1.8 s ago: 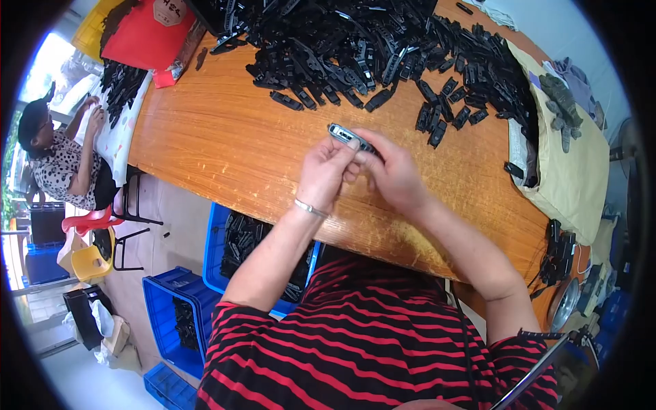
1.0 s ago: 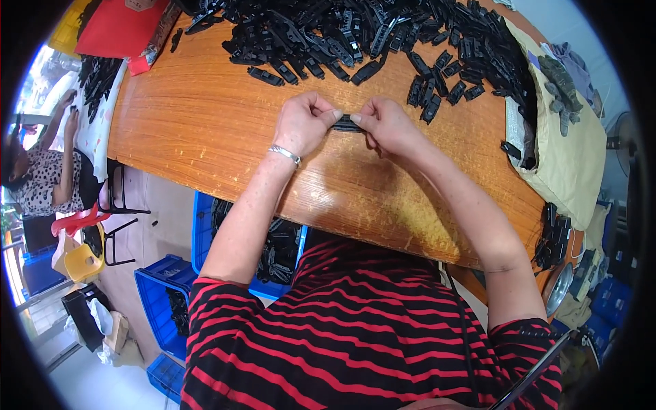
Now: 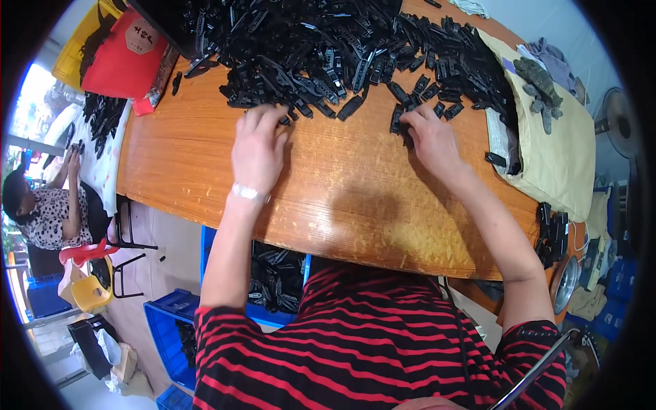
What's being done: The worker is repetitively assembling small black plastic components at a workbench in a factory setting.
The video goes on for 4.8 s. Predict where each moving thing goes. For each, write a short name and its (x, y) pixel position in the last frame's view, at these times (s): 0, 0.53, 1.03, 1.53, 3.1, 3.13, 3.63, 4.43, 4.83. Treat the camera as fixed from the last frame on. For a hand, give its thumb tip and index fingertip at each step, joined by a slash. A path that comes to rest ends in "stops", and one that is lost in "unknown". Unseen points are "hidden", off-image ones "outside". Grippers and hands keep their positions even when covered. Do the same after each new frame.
black plastic lever: hidden (312, 147) (320, 155) (335, 159) (339, 186) (336, 195) hidden hidden hidden
black plastic housing: hidden (367, 127) (341, 173) (346, 175) (341, 188) (337, 197) hidden hidden hidden
black plastic lever: hidden hidden hidden (286, 146) (286, 146) (286, 146) (291, 147) (334, 159) (330, 159)
black plastic housing: (398, 119) (357, 135) (356, 134) (356, 134) (356, 134) (356, 134) (341, 149) (336, 165) (333, 162)
left hand: (282, 135)/(285, 111) (310, 141)/(309, 114) (315, 158)/(313, 147) (328, 161)/(331, 154) (322, 175)/(314, 176) (314, 186)/(306, 187) (287, 153)/(281, 139) (325, 157)/(319, 158) (322, 157)/(312, 161)
right hand: (410, 131)/(405, 123) (371, 133)/(368, 117) (346, 185)/(346, 167) (349, 162)/(341, 137) (348, 173)/(367, 167) (349, 177)/(366, 170) (353, 153)/(347, 138) (344, 154)/(351, 156) (338, 155)/(352, 156)

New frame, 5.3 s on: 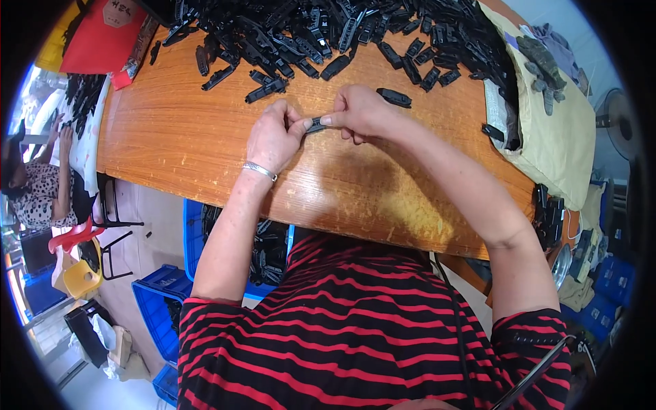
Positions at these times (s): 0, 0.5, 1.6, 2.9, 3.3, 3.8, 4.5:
black plastic housing: (395, 97) (392, 97) (324, 125) (329, 141) (328, 140) hidden hidden
black plastic lever: (264, 90) (264, 90) (286, 110) (327, 135) (326, 136) hidden hidden
black plastic lever: hidden hidden (266, 82) (266, 82) (266, 82) (266, 82) (281, 103)
black plastic housing: (335, 67) (335, 67) (335, 67) (335, 67) (335, 67) (333, 70) (342, 88)
left hand: (307, 124)/(292, 126) (210, 203)/(207, 194) (282, 117)/(276, 108) (317, 126)/(311, 126) (315, 127)/(304, 128) (259, 111)/(257, 96) (275, 110)/(274, 101)
right hand: (324, 122)/(342, 120) (386, 108)/(393, 97) (327, 127)/(327, 117) (337, 134)/(346, 135) (336, 139)/(351, 137) (342, 82)/(340, 71) (344, 93)/(343, 81)

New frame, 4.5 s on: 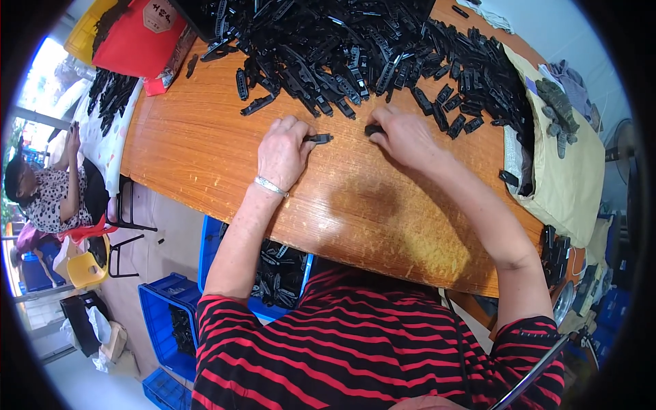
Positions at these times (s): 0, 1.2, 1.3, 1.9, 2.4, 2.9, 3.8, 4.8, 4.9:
black plastic lever: (317, 138) (361, 161) (359, 159) (358, 162) (358, 160) (344, 175) hidden hidden hidden
black plastic housing: (375, 130) (360, 167) (359, 165) (359, 166) (358, 165) (349, 179) hidden hidden hidden
black plastic housing: hidden (422, 101) (422, 101) (422, 101) (422, 101) (422, 101) (416, 100) (353, 180) (348, 178)
left hand: (310, 144)/(309, 135) (348, 159)/(344, 151) (350, 156)/(346, 153) (350, 158)/(341, 158) (349, 157)/(343, 155) (347, 183)/(342, 176) (288, 102)/(274, 77) (303, 149)/(305, 136) (306, 151)/(308, 140)
right hand: (376, 134)/(376, 122) (370, 156)/(375, 162) (370, 155)/(375, 161) (368, 157)/(378, 160) (368, 160)/(380, 160) (366, 170)/(366, 165) (418, 105)/(418, 89) (361, 176)/(360, 171) (357, 174)/(358, 170)

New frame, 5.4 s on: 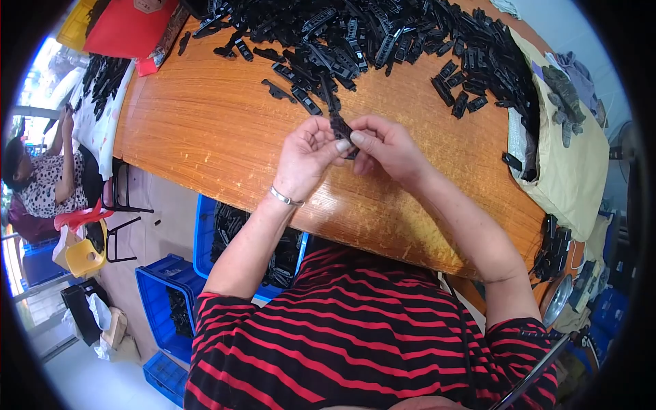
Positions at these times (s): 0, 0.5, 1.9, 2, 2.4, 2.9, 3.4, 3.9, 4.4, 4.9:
black plastic lever: (341, 130) (349, 144) hidden hidden hidden hidden hidden hidden hidden hidden
black plastic lever: (305, 99) (305, 99) (305, 99) (305, 99) (311, 106) (322, 114) (340, 135) (344, 139) (343, 138) hidden
black plastic housing: (443, 90) (443, 90) (443, 90) (437, 81) (430, 78) (344, 144) (344, 145) (345, 145) (344, 143) hidden
left hand: (344, 143)/(340, 127) (335, 142)/(332, 138) (241, 176)/(239, 169) (257, 141)/(253, 129) (300, 107)/(307, 94) (311, 118)/(312, 108) (334, 133)/(329, 120) (332, 139)/(327, 138) (332, 141)/(325, 138) (248, 130)/(250, 117)
right hand: (350, 136)/(346, 137) (355, 142)/(366, 146) (434, 109)/(442, 106) (439, 100)/(447, 95) (433, 82)/(441, 73) (359, 150)/(358, 143) (356, 131)/(357, 131) (352, 135)/(365, 135) (352, 137)/(368, 134) (451, 96)/(443, 85)

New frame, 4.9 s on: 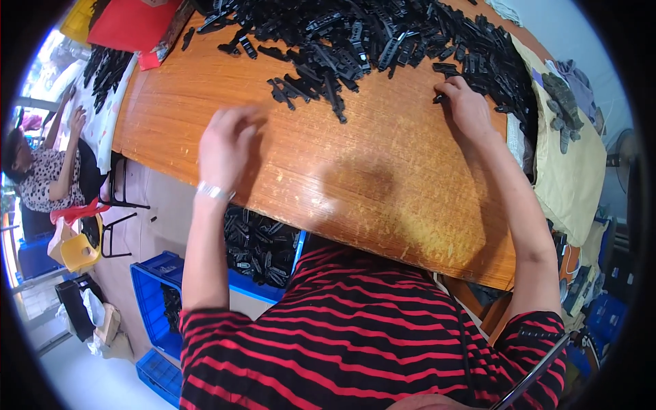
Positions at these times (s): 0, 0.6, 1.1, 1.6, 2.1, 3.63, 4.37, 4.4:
black plastic housing: (442, 96) (342, 146) (347, 147) (346, 146) (345, 146) hidden hidden hidden
black plastic lever: hidden (293, 106) (347, 137) (345, 139) (345, 140) hidden hidden hidden
bunch of black plastic parts: hidden hidden hidden hidden hidden (467, 61) (454, 93) (454, 102)
left hand: (247, 130)/(249, 117) (299, 117)/(288, 110) (338, 126)/(330, 125) (334, 136)/(327, 136) (333, 138)/(324, 139) (345, 107)/(331, 68) stops
right hand: (449, 99)/(442, 88) (348, 140)/(348, 127) (358, 134)/(362, 138) (355, 137)/(368, 143) (357, 141)/(373, 141) (461, 63)/(463, 57) (450, 53)/(454, 41) (462, 51)/(467, 41)

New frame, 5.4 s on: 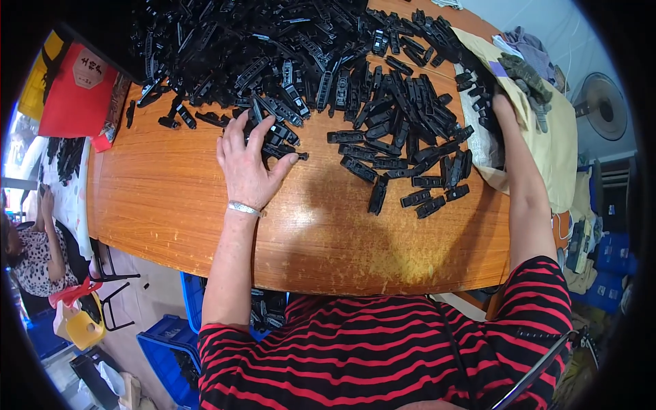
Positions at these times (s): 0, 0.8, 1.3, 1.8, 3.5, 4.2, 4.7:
bunch of black plastic parts: (484, 97) (462, 81) (397, 85) (390, 127) stops
black plastic lever: hidden hidden hidden hidden (316, 217) (313, 219) (307, 233)
black plastic housing: hidden hidden hidden (342, 185) (316, 225) (313, 223) (308, 237)
left hand: (300, 152)/(278, 114) (291, 154)/(267, 118) (293, 151)/(268, 115) (305, 191)/(287, 144) (299, 211)/(294, 209) (301, 210)/(292, 214) (284, 232)/(278, 233)
right hand: (503, 84)/(510, 82) (474, 83)/(479, 83) (405, 69)/(411, 59) (359, 188)/(364, 176) (327, 220)/(333, 221) (326, 220)/(337, 219) (328, 221)/(344, 218)

